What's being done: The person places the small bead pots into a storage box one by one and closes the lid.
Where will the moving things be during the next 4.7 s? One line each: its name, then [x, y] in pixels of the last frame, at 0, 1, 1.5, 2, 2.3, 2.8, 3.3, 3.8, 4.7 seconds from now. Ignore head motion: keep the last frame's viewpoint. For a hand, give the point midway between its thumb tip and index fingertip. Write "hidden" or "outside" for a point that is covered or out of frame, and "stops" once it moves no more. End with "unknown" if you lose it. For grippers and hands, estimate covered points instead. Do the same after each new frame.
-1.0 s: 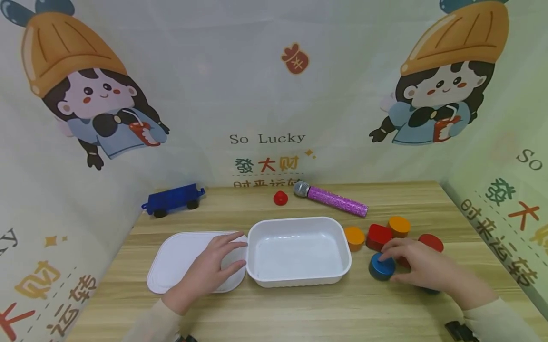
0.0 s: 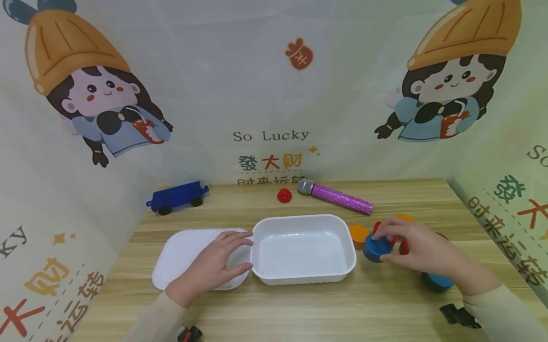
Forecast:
blue round bead pot: [377, 248] [299, 237] [274, 238] [268, 241] stops
right hand: [362, 245] [290, 235] [267, 236] [262, 237] [266, 237] [296, 233] [333, 231] [362, 237] [411, 263]

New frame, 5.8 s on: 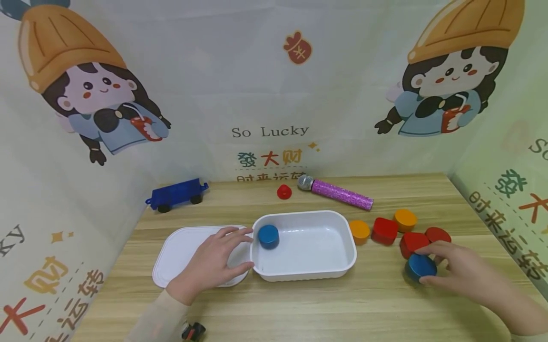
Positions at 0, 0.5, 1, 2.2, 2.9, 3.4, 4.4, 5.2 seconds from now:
blue round bead pot: [420, 269] [376, 246] [337, 238] [273, 258] [268, 261] stops
right hand: [399, 261] [360, 241] [324, 233] [265, 254] [260, 256] [282, 246] [358, 222] [371, 226]

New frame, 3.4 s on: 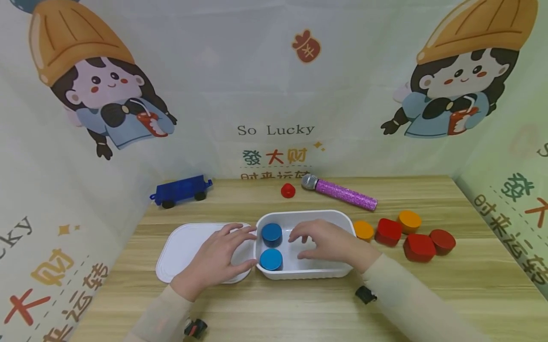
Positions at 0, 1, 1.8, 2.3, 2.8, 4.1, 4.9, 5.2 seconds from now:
red square bead pot: [388, 232] [388, 232] [388, 232] [389, 232] [386, 220] [309, 232] [293, 234] [293, 234]
right hand: [285, 244] [362, 222] [375, 226] [375, 227] [373, 217] [300, 230] [286, 231] [287, 230]

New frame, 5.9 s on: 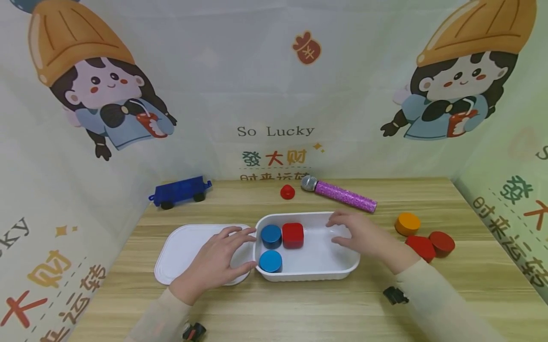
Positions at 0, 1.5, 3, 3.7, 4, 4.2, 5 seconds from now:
red square bead pot: [420, 248] [417, 249] [404, 243] [361, 230] [339, 236] [326, 244] [299, 255]
right hand: [319, 229] [400, 246] [391, 239] [353, 228] [331, 233] [318, 241] [292, 251]

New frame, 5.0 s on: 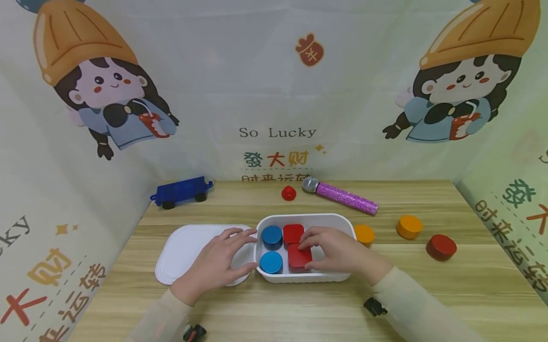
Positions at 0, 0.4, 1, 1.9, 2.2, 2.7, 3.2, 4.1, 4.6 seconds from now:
orange round bead pot: [364, 235] [364, 235] [364, 235] [364, 235] [364, 236] [366, 235] [371, 219] [327, 232] [317, 237]
right hand: [293, 253] [290, 256] [301, 247] [349, 225] [348, 229] [352, 229] [357, 216] [316, 227] [306, 232]

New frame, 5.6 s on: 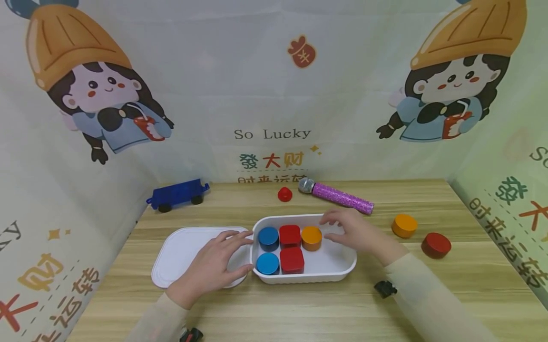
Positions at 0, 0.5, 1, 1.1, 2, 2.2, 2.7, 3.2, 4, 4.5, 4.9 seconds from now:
orange round bead pot: [404, 225] [404, 225] [404, 225] [404, 225] [402, 228] [398, 229] [381, 229] [347, 233] [320, 258] [315, 263] [314, 262]
right hand: [312, 226] [347, 220] [371, 220] [375, 219] [385, 223] [382, 224] [367, 225] [337, 229] [310, 254] stops

